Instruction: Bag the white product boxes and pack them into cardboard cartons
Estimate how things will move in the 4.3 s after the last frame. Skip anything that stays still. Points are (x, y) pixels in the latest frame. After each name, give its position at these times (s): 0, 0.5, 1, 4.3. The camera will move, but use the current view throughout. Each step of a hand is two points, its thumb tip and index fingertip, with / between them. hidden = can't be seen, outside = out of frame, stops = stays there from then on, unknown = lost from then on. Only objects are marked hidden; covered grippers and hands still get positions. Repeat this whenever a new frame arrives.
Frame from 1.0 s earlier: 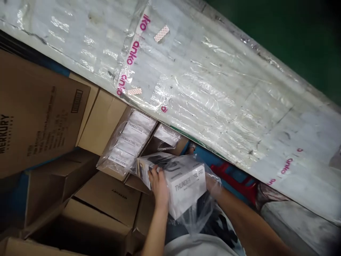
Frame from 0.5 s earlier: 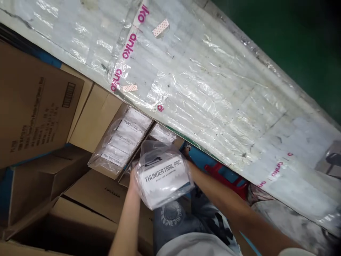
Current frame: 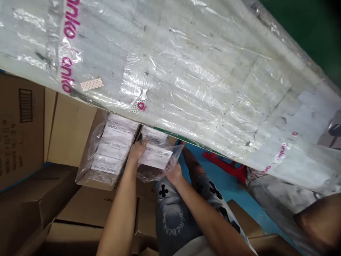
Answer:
bagged white Thunder Trail Pro box: (156, 155) (150, 144) hidden (151, 148)
bagged white Thunder Trail Pro box: hidden outside outside (144, 161)
right hand: (171, 157)/(164, 157) (169, 166)/(164, 166) unknown

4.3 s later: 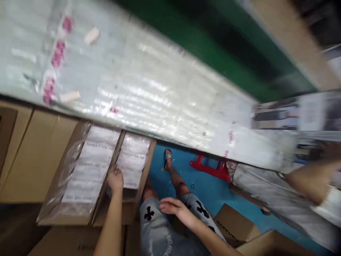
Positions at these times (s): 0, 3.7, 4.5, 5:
bagged white Thunder Trail Pro box: (290, 114) hidden (122, 213) (122, 198)

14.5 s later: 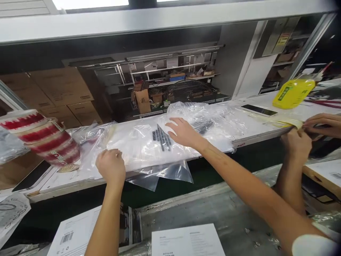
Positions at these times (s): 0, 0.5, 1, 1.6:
clear plastic bag: (147, 144) (99, 222) hidden hidden

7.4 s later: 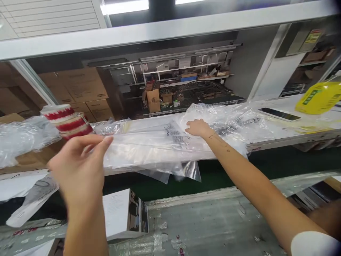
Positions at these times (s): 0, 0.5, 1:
clear plastic bag: (155, 146) outside hidden
right hand: (185, 129)/(187, 125) (146, 165)/(139, 165) outside

